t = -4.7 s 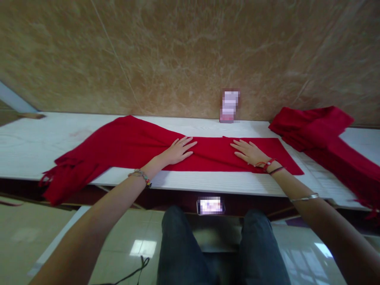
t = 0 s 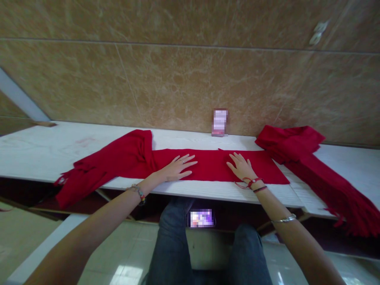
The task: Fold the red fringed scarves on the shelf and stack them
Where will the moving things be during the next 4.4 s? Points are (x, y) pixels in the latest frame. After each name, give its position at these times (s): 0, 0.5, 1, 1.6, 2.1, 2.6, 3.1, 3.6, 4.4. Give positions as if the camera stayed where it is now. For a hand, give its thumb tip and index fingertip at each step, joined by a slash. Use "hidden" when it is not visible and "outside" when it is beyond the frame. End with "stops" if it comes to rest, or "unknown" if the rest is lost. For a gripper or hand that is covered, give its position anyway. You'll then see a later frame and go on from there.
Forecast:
left hand: (190, 171)/(196, 162) (190, 165)/(190, 156) (197, 162)/(199, 154) (202, 153)/(203, 148) (206, 154)/(208, 150) (206, 154)/(207, 149) (205, 154)/(207, 149) (201, 154)/(204, 149) (136, 149)/(131, 142)
right hand: (228, 163)/(229, 156) (211, 167)/(211, 159) (206, 158)/(206, 151) (210, 158)/(211, 151) (223, 159)/(223, 152) (226, 161)/(224, 154) (260, 159)/(259, 154) (257, 171)/(252, 163) (191, 165)/(188, 158)

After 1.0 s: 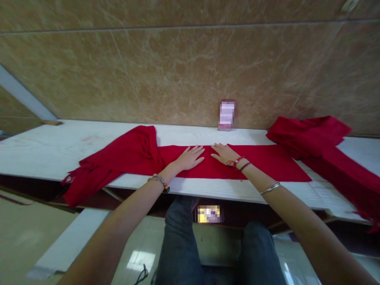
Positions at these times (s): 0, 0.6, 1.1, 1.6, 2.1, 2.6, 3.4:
left hand: (204, 158)/(205, 150) (208, 148)/(209, 143) (213, 150)/(214, 145) (212, 149)/(214, 144) (211, 149)/(213, 144) (207, 149)/(210, 144) (140, 146)/(135, 139)
right hand: (212, 154)/(212, 146) (217, 154)/(218, 146) (231, 154)/(230, 147) (234, 157)/(232, 149) (271, 154)/(270, 148) (269, 167)/(263, 159) (197, 162)/(194, 154)

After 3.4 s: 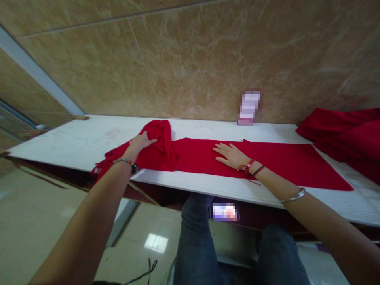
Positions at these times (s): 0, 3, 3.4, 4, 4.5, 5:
red fringed scarf: (189, 155) (195, 155) (196, 157) (197, 156) (196, 158) (202, 158)
right hand: (215, 158)/(211, 150) (212, 173)/(205, 172) (215, 177)/(207, 170) (223, 176)/(216, 174) (224, 176)/(218, 176) (223, 171)/(216, 171)

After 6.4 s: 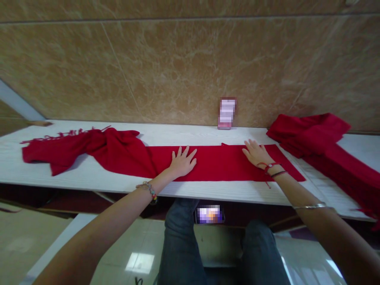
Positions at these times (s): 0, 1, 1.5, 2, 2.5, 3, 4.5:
red fringed scarf: (165, 160) (180, 165) (173, 163) stops
left hand: (195, 159)/(195, 150) (190, 154)/(189, 145) (137, 164)/(147, 161) (124, 169)/(133, 170) (146, 174)/(157, 169) (157, 165)/(158, 164) (161, 166)/(160, 163)
right hand: (241, 151)/(241, 143) (217, 165)/(213, 153) (195, 178)/(190, 167) (195, 178)/(190, 167) (196, 179)/(190, 173) (194, 176)/(188, 171) (184, 181)/(176, 177)

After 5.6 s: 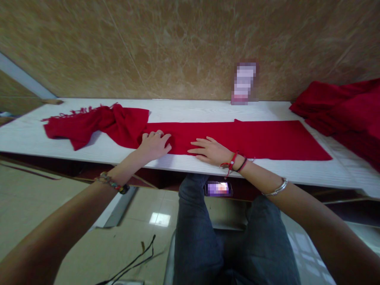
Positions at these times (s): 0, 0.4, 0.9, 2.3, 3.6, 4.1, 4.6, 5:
left hand: (169, 144)/(170, 136) (170, 143)/(166, 134) (163, 137)/(160, 133) (164, 141)/(166, 135) (164, 141)/(166, 135) (163, 142)/(165, 133) (169, 134)/(172, 127) (168, 133)/(164, 127)
right hand: (196, 157)/(188, 152) (195, 156)/(188, 152) (196, 156)/(188, 151) (162, 124)/(163, 123) (169, 122)/(169, 120) (175, 121)/(175, 120) (177, 120)/(176, 114) (183, 134)/(180, 127)

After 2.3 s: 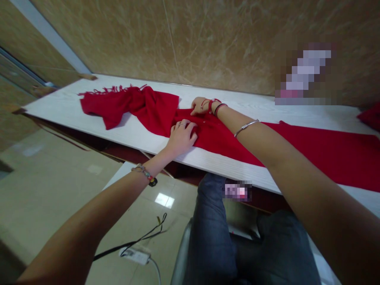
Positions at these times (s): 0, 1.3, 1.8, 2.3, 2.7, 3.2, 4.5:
left hand: (194, 133)/(195, 127) (193, 133)/(196, 127) (192, 134)/(195, 124) (199, 126)/(201, 118) (198, 125)/(193, 117) (201, 123)/(193, 115) (192, 123)/(183, 114)
right hand: (191, 114)/(192, 113) (198, 111)/(198, 109) (205, 111)/(205, 110) (210, 111)/(209, 104) (214, 129)/(211, 120) stops

